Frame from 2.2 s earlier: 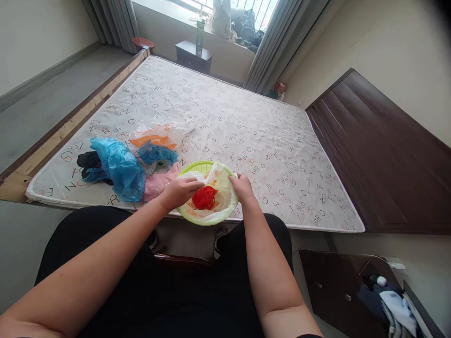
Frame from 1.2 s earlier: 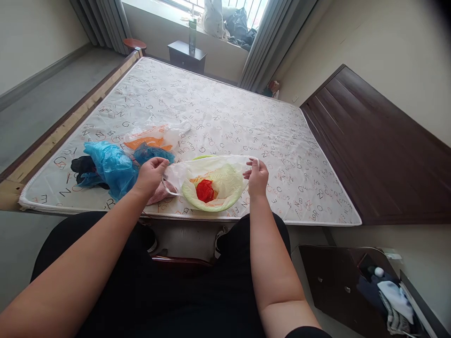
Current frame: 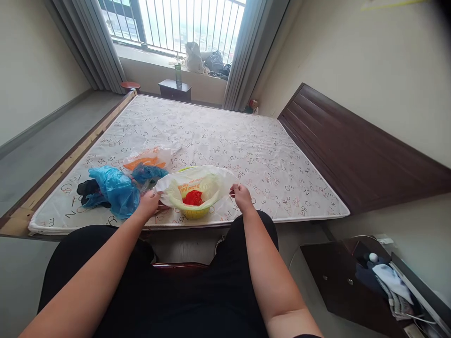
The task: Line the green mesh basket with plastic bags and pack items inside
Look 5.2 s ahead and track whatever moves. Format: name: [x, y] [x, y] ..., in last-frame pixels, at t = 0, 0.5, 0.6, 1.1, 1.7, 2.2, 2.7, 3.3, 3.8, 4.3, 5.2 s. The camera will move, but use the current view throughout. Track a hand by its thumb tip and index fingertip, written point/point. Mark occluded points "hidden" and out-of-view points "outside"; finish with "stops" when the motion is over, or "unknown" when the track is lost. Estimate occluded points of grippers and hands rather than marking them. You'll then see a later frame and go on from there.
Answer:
white plastic bag with orange print and red contents: [196, 189] [194, 180] [193, 183] [194, 195] [189, 195] [182, 200] [199, 194] [203, 194] [194, 193] [192, 194] [195, 203]
left hand: [170, 190]/[167, 195] [146, 185]/[141, 191] [147, 184]/[141, 191] [146, 181]/[139, 192] [120, 162]/[137, 167] [184, 172]/[188, 166] [196, 186]/[197, 184] [204, 191]/[213, 181] [179, 176]/[183, 174] [175, 168]/[178, 166] [205, 190]/[207, 190]
right hand: [230, 184]/[230, 190] [247, 176]/[241, 185] [247, 176]/[241, 186] [248, 175]/[241, 184] [248, 168]/[244, 179] [182, 173]/[184, 172] [207, 154]/[209, 162] [211, 154]/[212, 163] [222, 158]/[220, 158] [217, 155]/[215, 149] [190, 183]/[177, 186]

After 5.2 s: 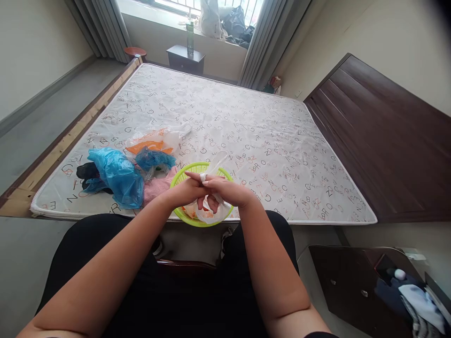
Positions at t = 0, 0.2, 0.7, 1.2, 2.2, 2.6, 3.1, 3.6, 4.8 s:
white plastic bag with orange print and red contents: [206, 207] [206, 205] [201, 198] [206, 198] [205, 196] [213, 202] [213, 201] [209, 196] [207, 200]
left hand: [220, 191]/[222, 190] [220, 188]/[219, 196] [205, 169]/[205, 176] [209, 171]/[207, 176] [206, 172]/[204, 179] [211, 189]/[218, 192] [208, 191]/[219, 192] [196, 197]/[200, 203] [177, 219]/[188, 214]
right hand: [202, 182]/[185, 183] [204, 175]/[188, 181] [222, 163]/[210, 165] [220, 160]/[222, 162] [218, 167]/[216, 172] [210, 169]/[209, 175] [216, 161]/[215, 173] [236, 157]/[235, 167] [245, 159]/[241, 166]

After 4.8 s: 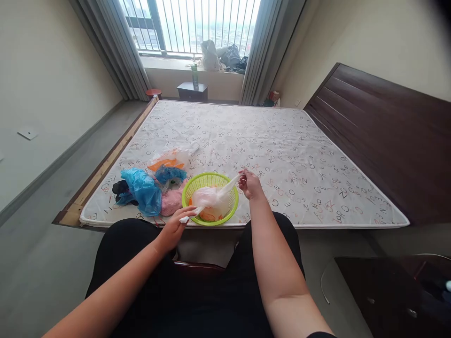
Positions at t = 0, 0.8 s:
white plastic bag with orange print and red contents: [212, 202] [185, 139]
left hand: [188, 217]/[197, 214] [140, 100]/[154, 99]
right hand: [243, 166]/[241, 172] [244, 156]/[242, 147]

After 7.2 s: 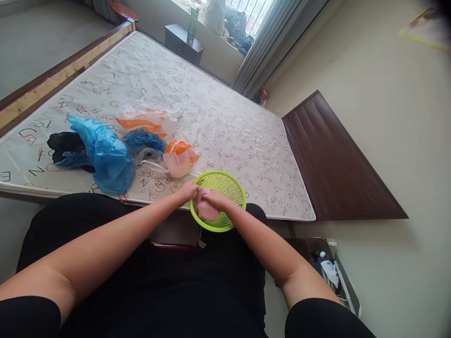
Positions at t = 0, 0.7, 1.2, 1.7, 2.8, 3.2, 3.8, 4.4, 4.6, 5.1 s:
green mesh basket: [218, 201] [225, 191] stops
pink cloth: [207, 209] [212, 193] [205, 180] [163, 178] [155, 177] stops
white plastic bag with orange print: [147, 120] [147, 120] [147, 120] [147, 120] [157, 119] [156, 119] [194, 86] [237, 154] [229, 162] [219, 153]
left hand: [197, 189]/[203, 187] [203, 176]/[206, 178] [195, 183]/[197, 165] [158, 178]/[159, 165] [149, 132]/[147, 131] [152, 122]/[147, 122] [196, 109]/[193, 89] [223, 188]/[221, 175] [216, 167]/[211, 165] [211, 176]/[203, 162]
right hand: [204, 195]/[203, 197] [212, 185]/[210, 183] [212, 175]/[206, 164] [173, 194]/[178, 182] [160, 224]/[160, 220] [156, 233]/[158, 226] [210, 181]/[202, 178] [261, 180]/[264, 170] [256, 181]/[259, 172] [246, 182]/[249, 172]

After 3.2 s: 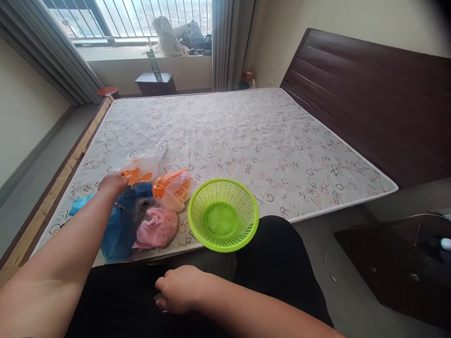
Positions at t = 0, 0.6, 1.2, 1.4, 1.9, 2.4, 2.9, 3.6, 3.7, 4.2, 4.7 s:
white plastic bag with orange print: [141, 168] [131, 128] [219, 170] [215, 182] [201, 178] [208, 182] [220, 191] [220, 195] [221, 195] [223, 198] [221, 205]
left hand: [131, 176]/[128, 178] [120, 160]/[110, 140] [204, 233]/[196, 216] [191, 205]/[192, 199] [189, 218]/[178, 202] [194, 217]/[184, 207] [200, 224]/[198, 208] [199, 216]/[199, 213] [199, 216]/[198, 211] [204, 213]/[200, 208] [199, 216]/[199, 219]
right hand: [154, 311]/[161, 296] [166, 245]/[160, 241] [256, 197]/[258, 177] [249, 203]/[250, 185] [241, 204]/[244, 185] [261, 198]/[267, 175] [249, 204]/[257, 182] [246, 206]/[245, 203] [246, 208]/[245, 206] [242, 202]/[247, 193] [245, 211]/[240, 205]

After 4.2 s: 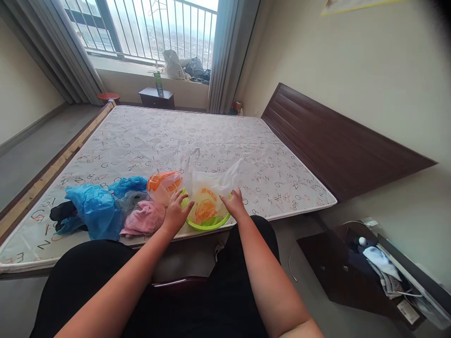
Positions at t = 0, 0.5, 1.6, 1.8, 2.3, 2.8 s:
white plastic bag with orange print: [208, 194] [206, 201] [193, 208] [198, 205] stops
left hand: [192, 201]/[189, 198] [187, 206]/[187, 208] [182, 201]/[183, 196] [185, 212]/[188, 204] [190, 215]/[201, 210] [179, 211]/[182, 211]
right hand: [222, 195]/[226, 191] [224, 204]/[220, 200] unknown

